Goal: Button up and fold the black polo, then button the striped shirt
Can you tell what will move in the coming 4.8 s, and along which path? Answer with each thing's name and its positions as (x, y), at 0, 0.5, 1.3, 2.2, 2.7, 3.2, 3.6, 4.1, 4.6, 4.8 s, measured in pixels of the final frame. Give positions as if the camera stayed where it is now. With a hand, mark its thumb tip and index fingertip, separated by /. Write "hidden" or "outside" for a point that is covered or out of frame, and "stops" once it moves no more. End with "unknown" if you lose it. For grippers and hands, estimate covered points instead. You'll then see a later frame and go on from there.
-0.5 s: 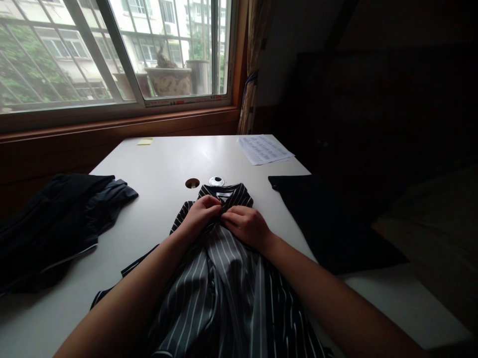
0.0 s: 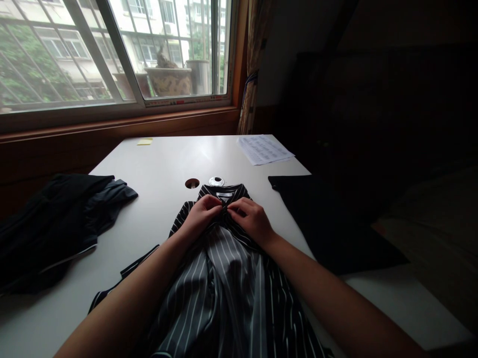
left hand: (224, 208)/(221, 205) (223, 208)/(220, 204) (223, 210)/(221, 205) (224, 213)/(223, 207) (224, 212)/(223, 207) (224, 209)/(221, 205) (215, 206)/(215, 204) (199, 203)/(206, 201) (198, 236)/(202, 235) (202, 235)/(203, 235)

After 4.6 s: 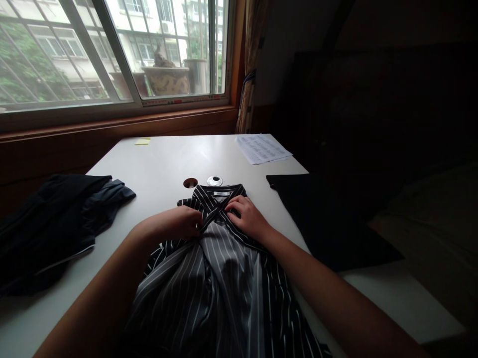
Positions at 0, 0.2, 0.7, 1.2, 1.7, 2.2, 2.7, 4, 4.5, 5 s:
black and white striped shirt: (222, 278) (222, 278) (222, 279) (222, 279) (221, 280) (222, 285) (224, 290) (220, 288) (223, 284) (223, 283)
left hand: (197, 235)/(200, 234) (200, 234)/(201, 234) (209, 229)/(208, 226) (212, 233)/(210, 230) (210, 231)/(207, 230) (207, 219)/(201, 221) (230, 221)/(224, 223) (234, 229)/(227, 231) stops
right hand: (231, 214)/(227, 212) (231, 214)/(227, 212) (231, 213)/(227, 213) (231, 213)/(228, 213) (231, 217)/(231, 217) (241, 243)/(241, 236) (244, 207)/(242, 210) (239, 224)/(236, 224) (236, 226)/(232, 223) (236, 227)/(231, 223)

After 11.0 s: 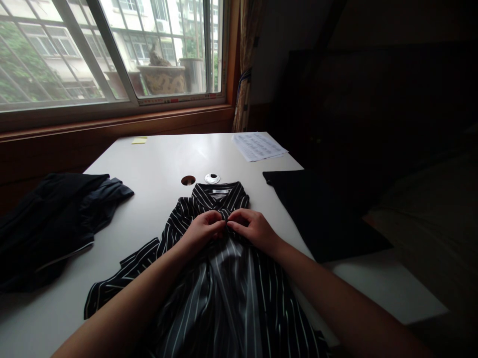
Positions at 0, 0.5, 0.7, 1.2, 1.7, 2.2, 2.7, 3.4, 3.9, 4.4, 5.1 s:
left hand: (227, 224)/(223, 226) (228, 224)/(224, 227) (228, 223)/(223, 226) (228, 223)/(224, 227) (228, 223)/(224, 226) (227, 222)/(224, 226) (228, 223)/(224, 226) (225, 218)/(223, 221) (205, 215)/(213, 207) (191, 205)/(194, 207) (179, 202)/(180, 190)
right hand: (230, 225)/(229, 222) (229, 227)/(229, 222) (229, 227)/(229, 221) (230, 225)/(229, 222) (232, 224)/(229, 223) (231, 225)/(229, 222) (231, 226)/(229, 223) (231, 225)/(230, 222) (242, 210)/(240, 216) (241, 213)/(237, 212) (232, 244)/(234, 237)

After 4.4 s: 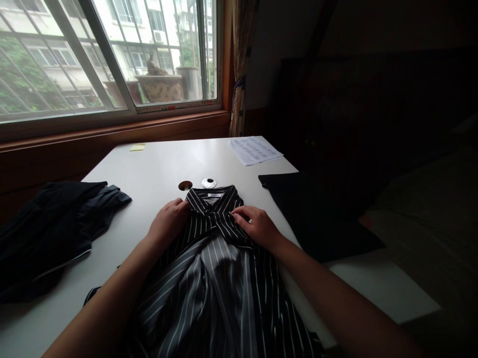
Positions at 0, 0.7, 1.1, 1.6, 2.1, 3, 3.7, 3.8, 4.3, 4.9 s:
black and white striped shirt: (215, 280) (211, 285) (211, 289) (212, 294) (213, 290) (212, 286) stops
left hand: (187, 211)/(190, 213) (176, 208)/(176, 195) (171, 238)/(173, 235) (193, 270)/(199, 261) (193, 245)/(193, 239) (198, 250)/(202, 248) (204, 241)/(203, 241) (206, 241)/(204, 241) (209, 243)/(207, 244) (208, 244)/(207, 245)
right hand: (236, 217)/(232, 216) (227, 248)/(229, 241) (228, 246)/(227, 244) (231, 229)/(229, 228) (232, 230)/(226, 225) (229, 225)/(228, 227) (214, 240)/(212, 241) (213, 241)/(212, 241) (215, 236)/(212, 237) (215, 237)/(214, 238)

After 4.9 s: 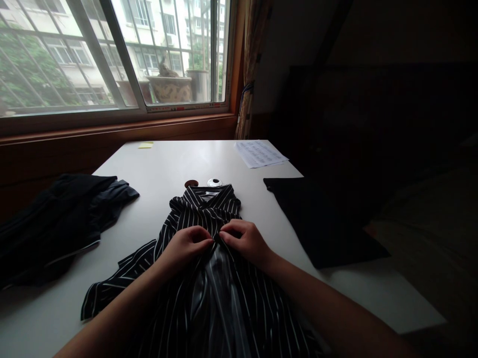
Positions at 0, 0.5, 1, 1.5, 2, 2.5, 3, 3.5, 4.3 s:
right hand: (222, 235)/(220, 236) (219, 241)/(217, 242) (223, 233)/(222, 234) (220, 240)/(219, 242) (220, 241)/(217, 242) (220, 240)/(217, 241) (219, 241)/(216, 240) (219, 242)/(214, 239) (216, 246)/(214, 241)

